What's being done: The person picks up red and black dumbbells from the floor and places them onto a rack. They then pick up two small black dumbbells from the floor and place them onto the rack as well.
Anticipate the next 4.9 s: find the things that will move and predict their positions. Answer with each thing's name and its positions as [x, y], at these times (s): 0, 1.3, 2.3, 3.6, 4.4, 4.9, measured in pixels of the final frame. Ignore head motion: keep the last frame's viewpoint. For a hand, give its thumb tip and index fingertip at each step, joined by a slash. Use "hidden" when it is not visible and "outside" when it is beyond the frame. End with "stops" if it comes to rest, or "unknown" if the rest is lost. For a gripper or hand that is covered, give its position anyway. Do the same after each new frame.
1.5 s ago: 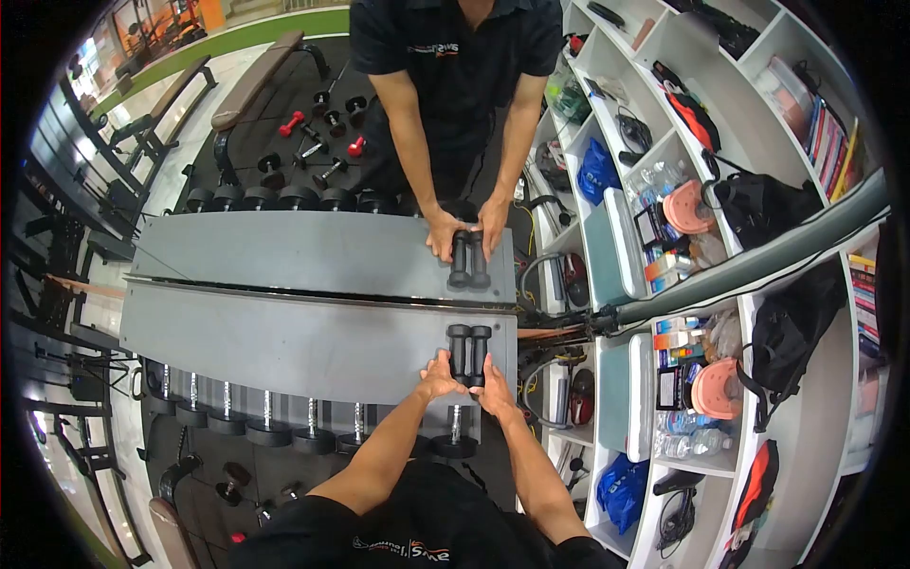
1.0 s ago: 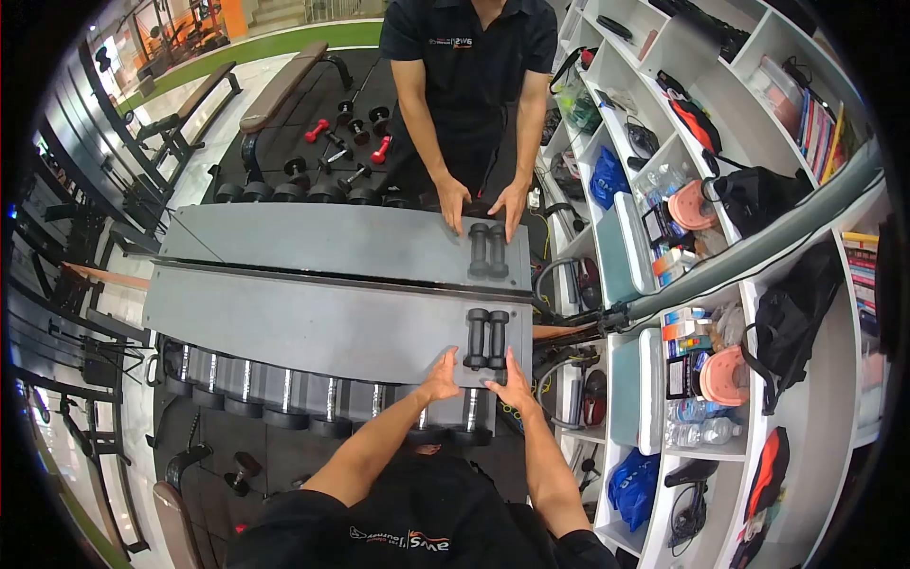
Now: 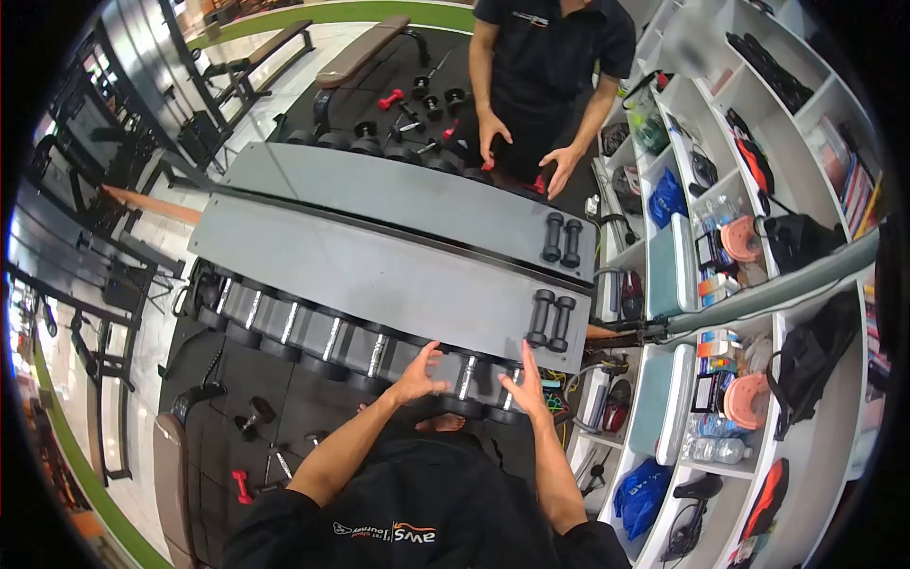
left hand: [449, 388]/[437, 343] [278, 416]/[255, 372] [291, 520]/[254, 504] outside [225, 564]/outside outside
right hand: [502, 378]/[527, 341] [278, 426]/[274, 354] [294, 512]/[249, 457] [208, 560]/[189, 538] [177, 539]/[177, 538] outside/[194, 565]

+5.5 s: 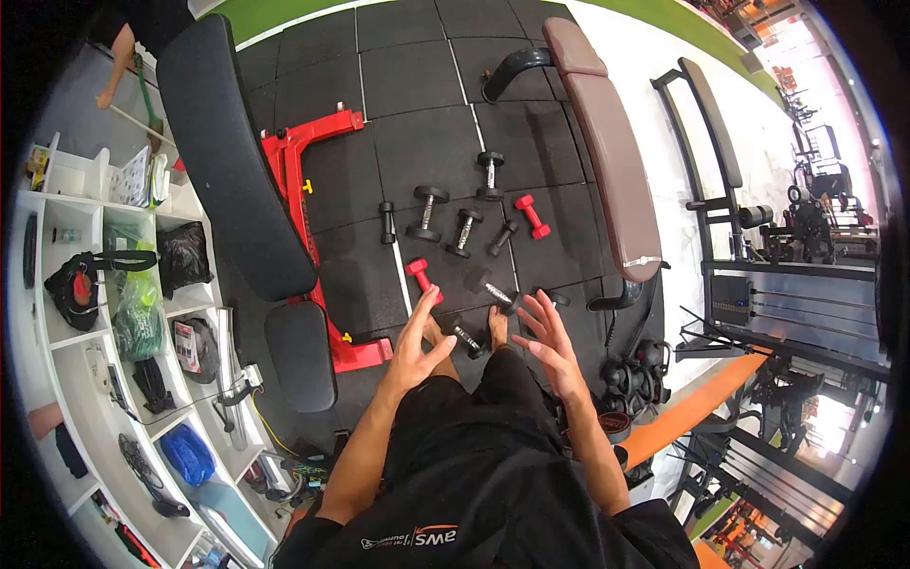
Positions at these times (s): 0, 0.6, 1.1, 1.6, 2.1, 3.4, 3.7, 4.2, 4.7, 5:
plain black dumbbell: [387, 223] [387, 223] [387, 223] [387, 223] [387, 223] [387, 223] [383, 225] [384, 225] [413, 224] [443, 242]
left hand: [453, 341]/[433, 292] [466, 282]/[445, 250] [478, 261]/[466, 237] [475, 259]/[470, 232] [471, 251]/[470, 224] [397, 214]/[379, 213] [392, 217]/[382, 220] [390, 216]/[384, 219] [423, 217]/[420, 223] [454, 234]/[453, 239]
right hand: [534, 345]/[541, 294] [509, 279]/[512, 250] [490, 263]/[504, 245] [500, 237]/[504, 240] [496, 229]/[507, 235] [502, 227]/[501, 234] stops

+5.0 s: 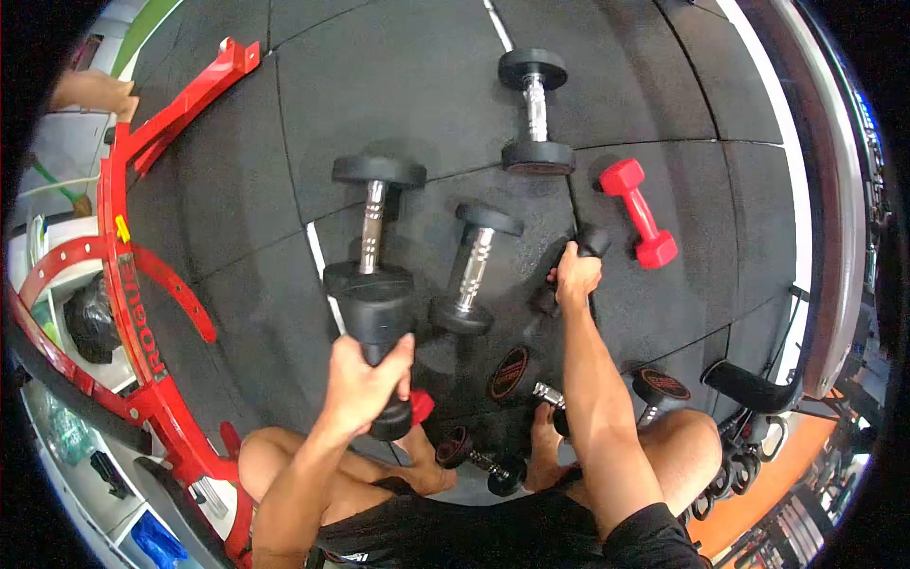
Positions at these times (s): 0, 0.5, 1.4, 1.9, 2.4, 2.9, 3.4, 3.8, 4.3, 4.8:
black dumbbell with yellow sticker: [572, 270] [573, 278] outside hidden hidden hidden hidden hidden hidden hidden
plain black dumbbell: [380, 358] [411, 430] outside hidden hidden hidden hidden hidden hidden hidden
left hand: [411, 339]/[406, 357] [429, 445]/[423, 429] outside/[501, 567] unknown
right hand: [574, 242]/[570, 261] [574, 251]/[568, 268] [527, 558]/outside unknown

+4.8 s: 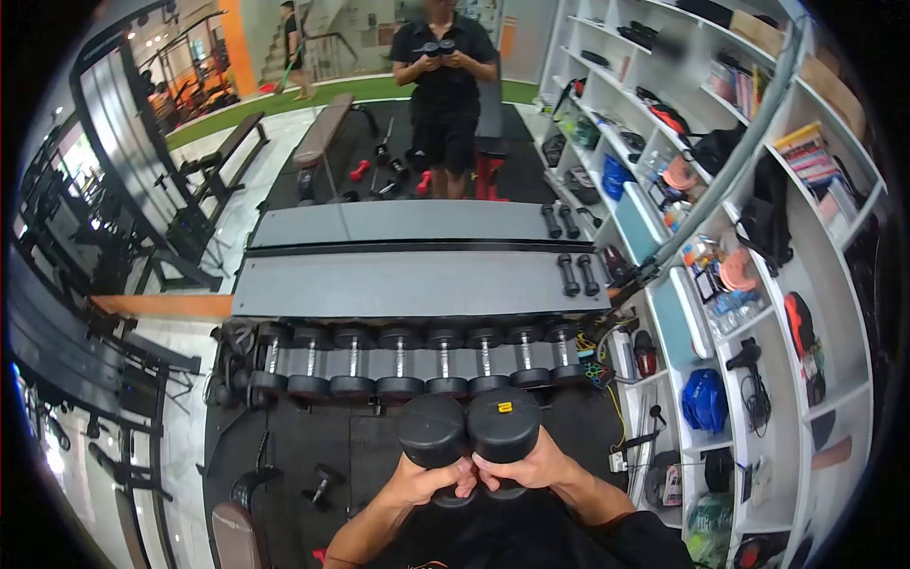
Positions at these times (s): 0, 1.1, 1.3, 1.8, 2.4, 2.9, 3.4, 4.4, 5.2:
black dumbbell with yellow sticker: [503, 441] [672, 332] [661, 314] [629, 260] [614, 232] [603, 224] [582, 236] [563, 262] [555, 272]
plain black dumbbell: [439, 445] [620, 345] [610, 328] [588, 268] [582, 239] [574, 230] [560, 236] [544, 264] [535, 277]
left hand: [469, 463]/[475, 450] [639, 356]/[638, 356] [629, 341]/[629, 340] [604, 280]/[603, 282] [596, 247]/[597, 245] [588, 231]/[585, 233] [572, 235]/[572, 239] [555, 261]/[546, 257] [545, 272]/[534, 271]
right hand: [475, 461]/[470, 452] [658, 345]/[652, 341] [650, 326]/[644, 324] [613, 268]/[609, 264] [599, 238]/[597, 240] [589, 227]/[588, 230] [569, 235]/[570, 241] [554, 256]/[554, 258] [546, 264]/[549, 267]

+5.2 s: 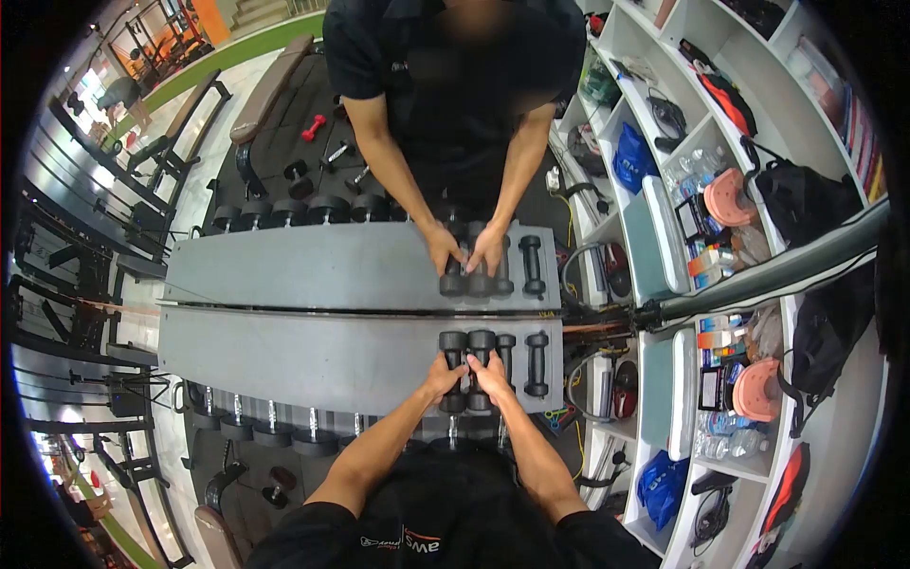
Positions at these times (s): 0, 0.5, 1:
right hand: [469, 358]/[480, 351] [465, 358]/[490, 352] [489, 361]/[492, 356]

